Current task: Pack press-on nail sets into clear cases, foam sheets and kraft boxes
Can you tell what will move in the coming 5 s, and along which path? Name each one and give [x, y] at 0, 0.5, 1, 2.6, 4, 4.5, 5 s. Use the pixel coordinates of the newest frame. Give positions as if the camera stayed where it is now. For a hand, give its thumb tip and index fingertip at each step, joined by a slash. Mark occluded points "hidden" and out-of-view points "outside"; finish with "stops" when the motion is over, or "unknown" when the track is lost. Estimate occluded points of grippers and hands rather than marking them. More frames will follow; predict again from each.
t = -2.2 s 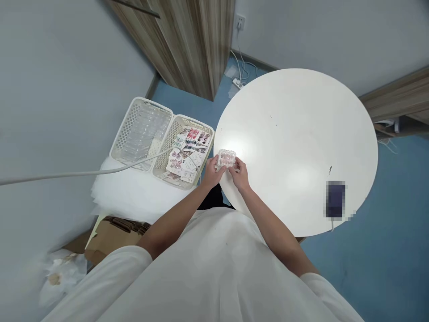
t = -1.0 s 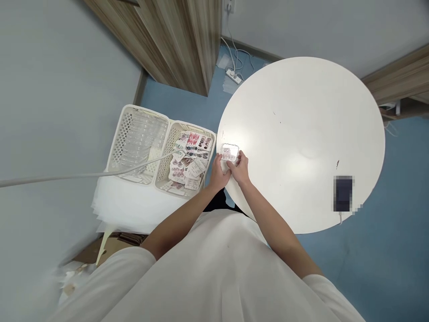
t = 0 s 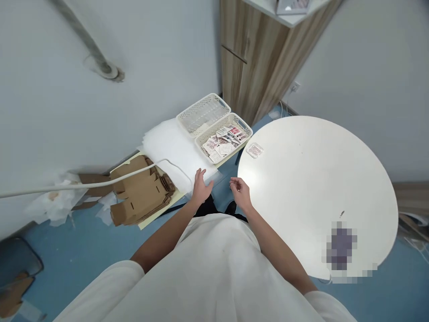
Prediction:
white foam sheet: [176, 152] [176, 152] [176, 152] [177, 159] [270, 188] [271, 197] [266, 198]
left hand: [212, 181]/[207, 170] [172, 182]/[164, 171] [179, 171]/[175, 162] unknown
right hand: [232, 184]/[230, 179] [191, 183]/[191, 179] [190, 172]/[192, 166] [176, 152]/[180, 153] [285, 209]/[299, 201] [286, 217]/[299, 209] [279, 225]/[281, 217]

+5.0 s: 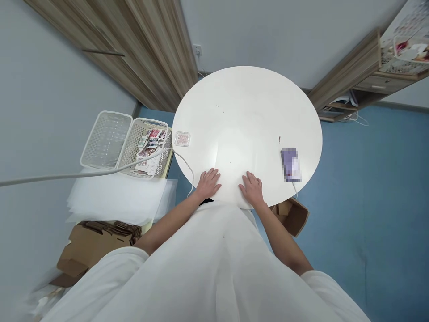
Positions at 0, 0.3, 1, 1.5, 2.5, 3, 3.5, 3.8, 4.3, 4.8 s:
clear plastic case with press-on nails: [182, 139] [182, 139] [182, 139] [183, 139] [235, 173] stops
left hand: [220, 185]/[222, 176] [221, 181]/[223, 172] [190, 163]/[185, 155] [180, 146]/[180, 140] [226, 180]/[229, 174] [226, 184]/[229, 175] [223, 195]/[225, 185] [217, 187]/[221, 187] [219, 175]/[220, 175] [222, 178]/[230, 177]
right hand: [241, 185]/[241, 177] [242, 181]/[243, 173] [214, 168]/[217, 158] [187, 151]/[191, 141] [241, 188]/[239, 175] [239, 190]/[238, 178] [240, 189]/[235, 190] [233, 193]/[234, 187] [244, 183]/[243, 187] [241, 183]/[237, 182]

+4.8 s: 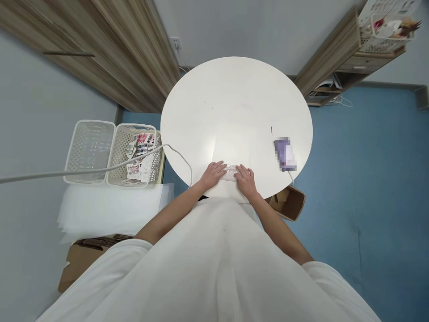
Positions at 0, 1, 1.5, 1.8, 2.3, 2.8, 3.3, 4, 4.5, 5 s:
left hand: [219, 175]/[227, 174] [226, 171]/[227, 166] [218, 167]/[215, 172] [218, 169]/[219, 162] [224, 180]/[228, 168] [219, 167]/[220, 167] [214, 165]/[213, 166] [226, 175]/[231, 169] [223, 181]/[230, 174] [222, 186]/[229, 177]
right hand: [239, 178]/[235, 178] [235, 170]/[235, 169] [241, 167]/[239, 168] [245, 170]/[241, 165] [233, 181]/[232, 172] [236, 169]/[236, 165] [237, 163]/[237, 164] [239, 169]/[245, 164] [232, 172]/[232, 170] [232, 178]/[235, 166]

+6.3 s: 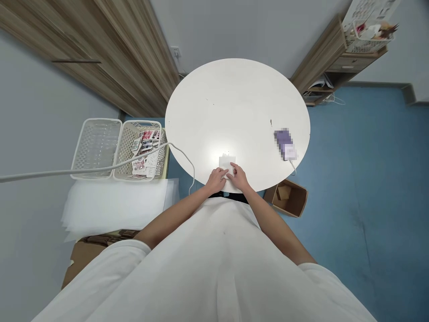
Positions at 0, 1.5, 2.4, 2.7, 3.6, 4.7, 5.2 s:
white foam sheet: [227, 164] [228, 163] [218, 159] [196, 149] [178, 136] stops
kraft cardboard box blank: [86, 256] [86, 256] [86, 256] [86, 256] [86, 256] [86, 256] [94, 286]
left hand: [223, 178]/[228, 170] [225, 168]/[222, 161] [214, 165]/[212, 163] [193, 157]/[192, 153] [183, 154]/[178, 145] [163, 224]/[159, 219] [146, 267]/[140, 265]
right hand: [228, 174]/[230, 163] [233, 162]/[233, 157] [225, 167]/[223, 160] [203, 158]/[202, 153] [186, 152]/[185, 140] [169, 215]/[166, 214] [140, 248]/[134, 246]

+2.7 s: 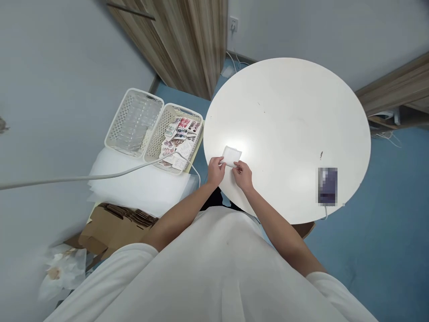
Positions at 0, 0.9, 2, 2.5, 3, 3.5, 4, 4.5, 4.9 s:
white foam sheet: [231, 157] [217, 136] stops
kraft cardboard box blank: [113, 231] [113, 231] [113, 231] [115, 243] [114, 245] [106, 250] [101, 249] [132, 219] [195, 189]
left hand: [225, 164]/[225, 159] [216, 157]/[214, 145] [178, 222]/[175, 215] [151, 248]/[146, 243] [144, 247]/[150, 245] [128, 258]/[132, 252] [138, 261]/[143, 256] [132, 245]/[107, 250] [174, 214]/[177, 212]
right hand: [235, 169]/[234, 162] [220, 157]/[222, 143] [187, 216]/[183, 212] [150, 231]/[146, 227] [148, 233]/[138, 226] [147, 249]/[146, 233] [136, 235]/[133, 220] unknown

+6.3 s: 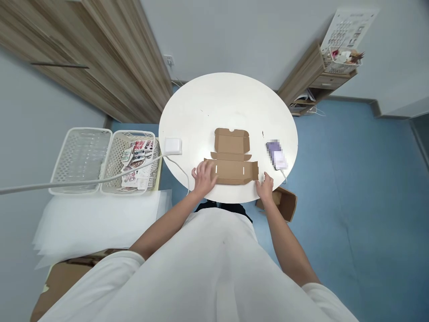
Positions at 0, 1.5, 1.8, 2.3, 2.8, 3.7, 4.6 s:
kraft cardboard box blank: [231, 159] [234, 153] [233, 156] [229, 162] [224, 167] [222, 168] [222, 170]
left hand: [216, 176]/[213, 165] [225, 176]/[226, 156] [226, 176]/[228, 155] [221, 181]/[226, 162] [201, 185]/[191, 168] [207, 179]/[206, 175] [208, 181]/[201, 168]
right hand: [258, 180]/[264, 172] [251, 148]/[251, 144] [251, 152]/[250, 149] [237, 183]/[236, 162] [231, 189]/[230, 166] [226, 193]/[226, 167] [226, 196]/[225, 169]

